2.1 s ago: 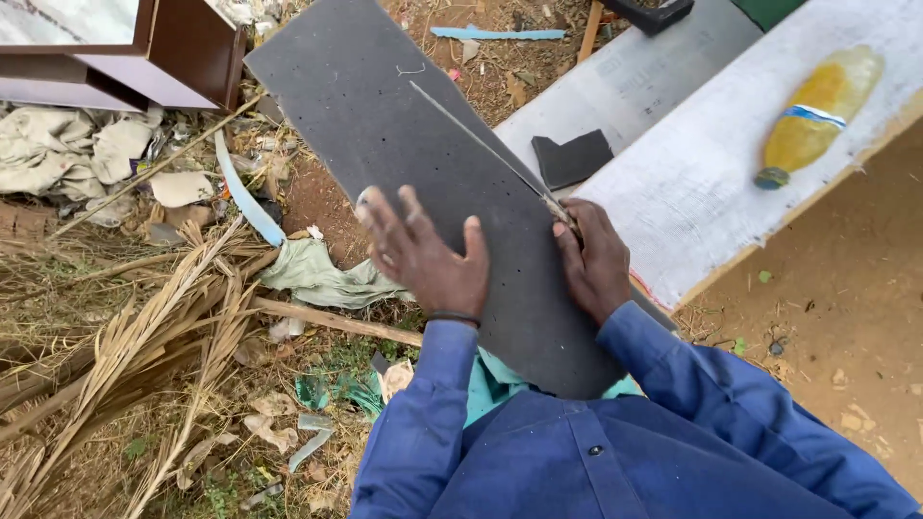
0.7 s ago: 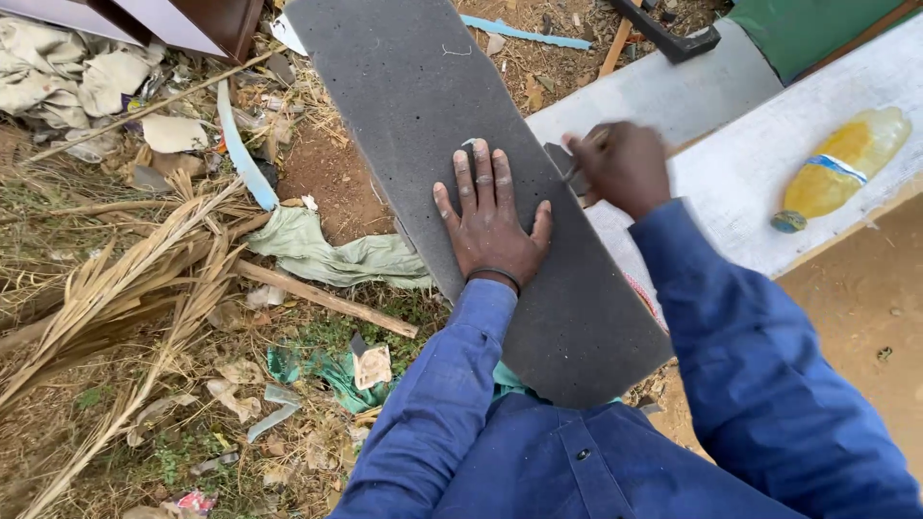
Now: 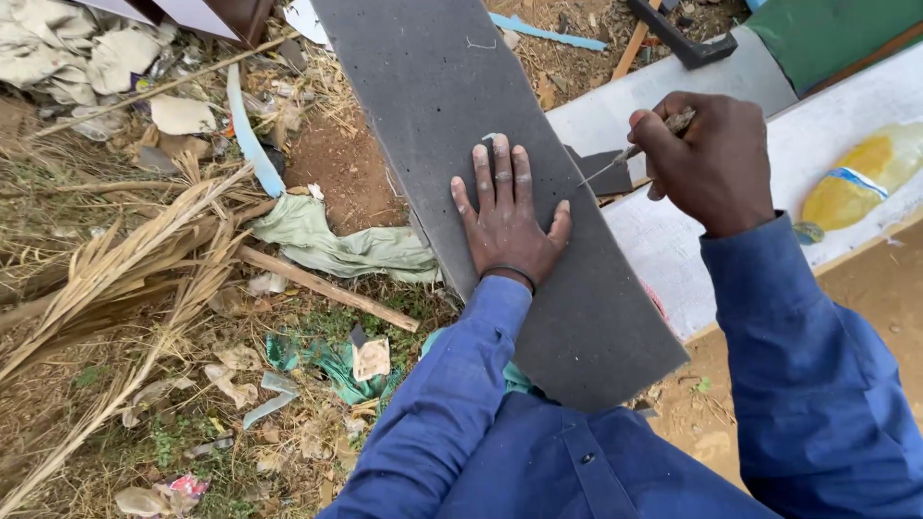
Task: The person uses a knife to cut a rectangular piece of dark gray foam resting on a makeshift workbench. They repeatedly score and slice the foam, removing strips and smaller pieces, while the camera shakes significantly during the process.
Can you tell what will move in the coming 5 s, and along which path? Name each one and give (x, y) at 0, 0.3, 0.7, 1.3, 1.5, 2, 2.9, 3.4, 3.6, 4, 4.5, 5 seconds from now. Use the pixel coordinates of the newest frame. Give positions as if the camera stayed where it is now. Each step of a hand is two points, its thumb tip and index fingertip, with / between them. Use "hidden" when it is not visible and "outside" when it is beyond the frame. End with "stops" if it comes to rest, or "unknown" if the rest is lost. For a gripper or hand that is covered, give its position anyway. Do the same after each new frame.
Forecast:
long thin knife: (629, 153) (593, 178) (597, 194) (595, 193) (607, 206) (608, 228) (633, 274) (633, 269) (633, 266) (645, 280) (656, 294) (664, 315)
left hand: (565, 206)/(522, 150) (565, 209)/(521, 151) (563, 208)/(521, 150) (569, 204)/(518, 148) (569, 204)/(518, 148) (567, 208)/(518, 151) (566, 205)/(520, 150) (609, 267)/(570, 206) stops
right hand: (628, 122)/(630, 151) (592, 169)/(593, 176) (588, 198)/(584, 189) (603, 199)/(597, 194) (609, 204)/(604, 208) (617, 239)/(609, 228) (665, 312)/(664, 285) (668, 307)/(645, 272) (674, 318)/(646, 277) (693, 338)/(662, 301) (698, 353)/(666, 311) (702, 381)/(673, 334)

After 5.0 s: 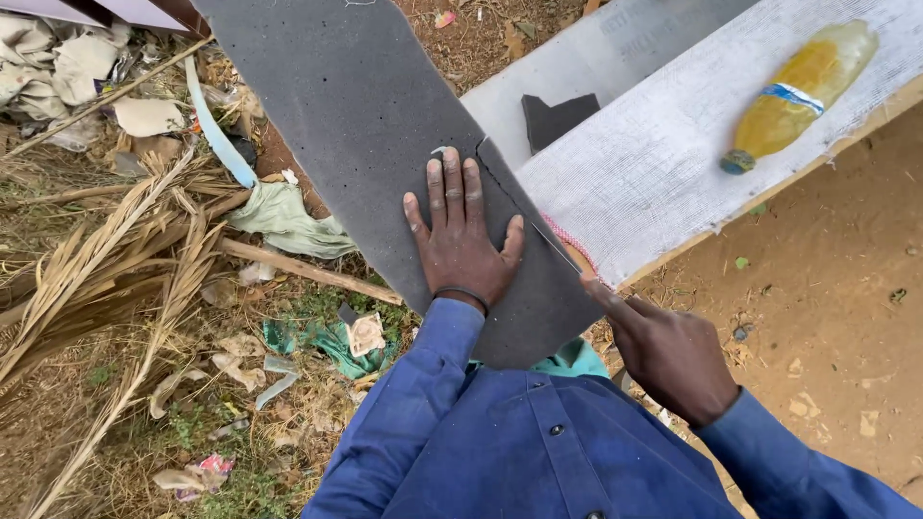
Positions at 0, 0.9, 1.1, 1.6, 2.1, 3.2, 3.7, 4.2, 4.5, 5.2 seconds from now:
long thin knife: (571, 262) (578, 282) (594, 300) (618, 332) (590, 301) (584, 305) (588, 309) (638, 372) (602, 327) (703, 318)
short dark gray foam strip: (534, 213) (534, 213) (534, 213) (534, 213) (534, 213) (544, 231) (542, 229) (552, 240) (546, 229) (559, 194)
left hand: (518, 222)/(473, 164) (515, 225)/(469, 165) (515, 224)/(469, 164) (520, 225)/(471, 169) (512, 223)/(470, 166) (534, 199)/(536, 200) (536, 199)/(536, 198) (535, 205)/(538, 207) (533, 196)/(533, 196) (511, 171)/(519, 171)
right hand: (608, 325)/(583, 281) (616, 334)/(585, 294) (634, 356)/(606, 317) (650, 380)/(628, 345) (636, 359)/(611, 323) (601, 332)/(601, 323) (599, 327)/(599, 318) (665, 417)/(662, 399) (609, 336)/(608, 328) (705, 381)/(704, 373)

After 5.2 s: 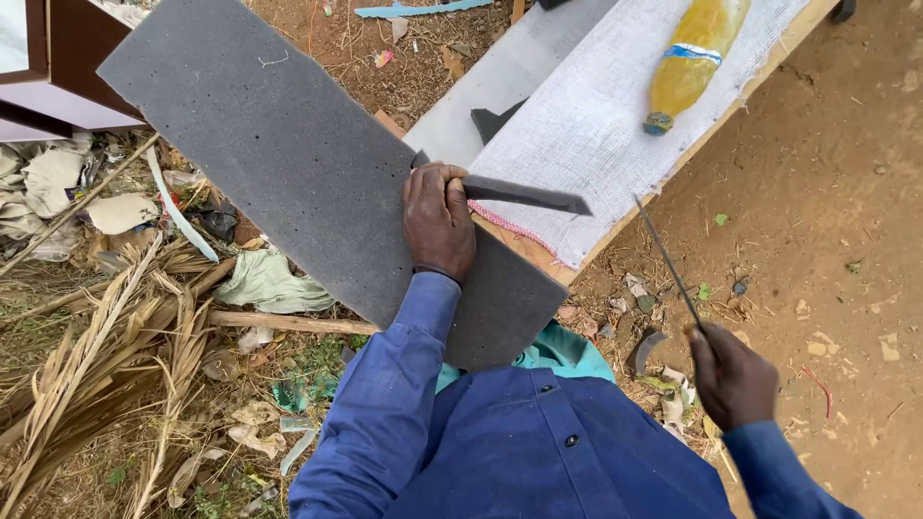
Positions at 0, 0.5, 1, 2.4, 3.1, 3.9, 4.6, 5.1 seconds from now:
long thin knife: (675, 277) (526, 176) (530, 178) (539, 169) outside outside outside outside
short dark gray foam strip: (505, 190) (364, 112) (456, 131) (405, 122) (770, 218) (898, 105) (898, 105) hidden
left hand: (453, 180)/(461, 178) (378, 154)/(387, 141) (471, 193)/(413, 169) (417, 172)/(423, 162) (800, 294)/(762, 226) outside outside outside
right hand: (692, 336)/(690, 329) (551, 239)/(552, 249) (551, 241)/(554, 250) (558, 233)/(559, 246) (914, 256)/(885, 254) outside outside outside

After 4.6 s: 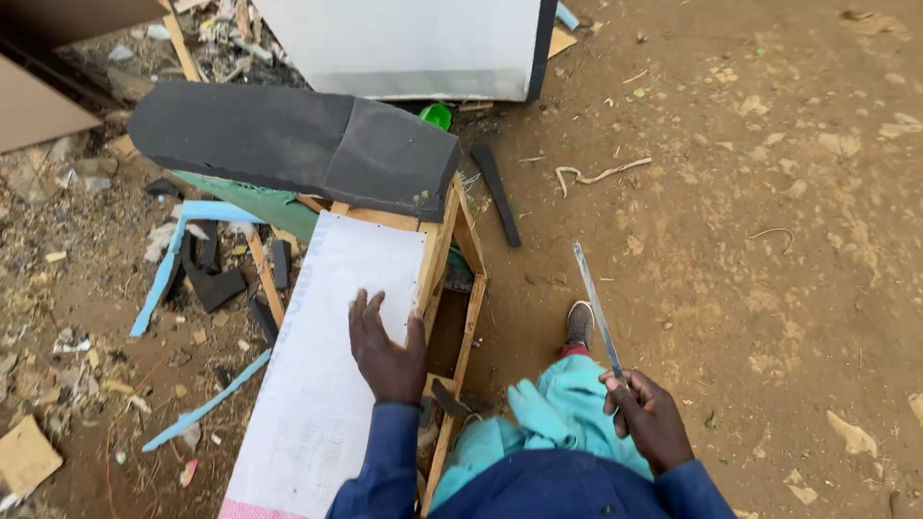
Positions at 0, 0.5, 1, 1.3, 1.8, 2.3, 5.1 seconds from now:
long thin knife: (598, 317) (669, 53) (473, 38) outside (274, 44) (155, 37) outside
left hand: (410, 322)/(380, 301) (436, 230)/(381, 235) (332, 165)/(298, 192) (312, 125)/(280, 159) (306, 130)/(274, 171) (291, 172)/(298, 198) outside
right hand: (612, 380)/(601, 398) (689, 102)/(679, 116) (520, 46)/(519, 63) outside (312, 14)/(323, 32) (185, 17)/(197, 31) outside

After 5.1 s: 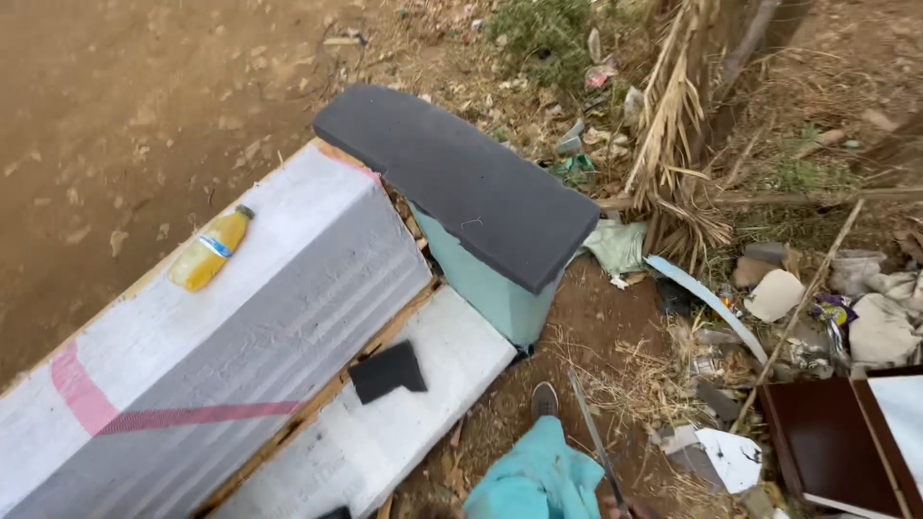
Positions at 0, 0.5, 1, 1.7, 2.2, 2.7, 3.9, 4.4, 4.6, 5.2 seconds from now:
long thin knife: (597, 440) (717, 163) (588, 147) (456, 164) (422, 155) (394, 130) (390, 138) (405, 133) (415, 160) (418, 147)
long dark gray foam strip: hidden hidden hidden hidden hidden hidden (414, 172) (416, 174) (415, 174) (435, 186)
left hand: (462, 483)/(473, 477) (521, 240)/(476, 265) (522, 238)/(492, 265) (450, 214)/(446, 227) (410, 168)/(412, 185) (410, 165)/(422, 176) (410, 164)/(418, 175) (410, 165)/(417, 179) (409, 168)/(416, 181) (439, 188)/(454, 204)
right hand: (614, 488)/(608, 484) (732, 217)/(719, 214) (647, 159)/(631, 156) (498, 180)/(483, 168) (458, 152)/(444, 144) (389, 105)/(396, 91) (382, 122)/(388, 113) (397, 115)/(407, 103) (417, 156)/(422, 153) (411, 130)/(421, 132)

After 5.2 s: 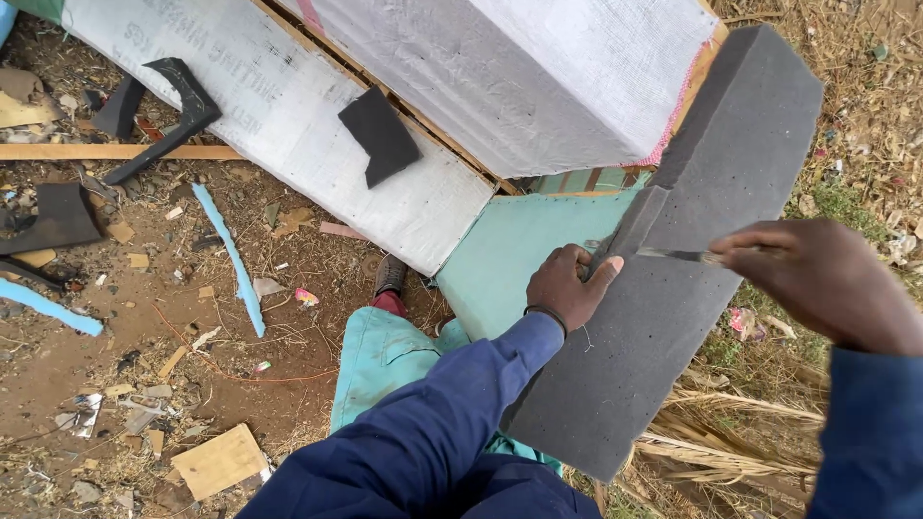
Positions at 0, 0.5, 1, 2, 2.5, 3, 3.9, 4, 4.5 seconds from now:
long thin knife: (687, 255) (681, 282) (650, 319) (597, 360) (618, 379) (575, 350) (559, 373) (556, 377) (552, 393)
long dark gray foam strip: (617, 248) (615, 253) (601, 255) (573, 285) (554, 299) (537, 295) (564, 300) stops
left hand: (616, 263)/(590, 267) (617, 263)/(593, 265) (610, 259)/(584, 263) (587, 252)/(558, 250) (566, 246)/(541, 249) (520, 247)/(508, 247) (537, 353)/(509, 359) stops
right hand: (720, 252)/(712, 260) (739, 290)/(725, 290) (691, 322)/(679, 324) (609, 363)/(608, 359) (671, 384)/(655, 383) (587, 351)/(581, 346) (574, 377)/(564, 368) (563, 376)/(555, 369) (562, 391)/(555, 390)

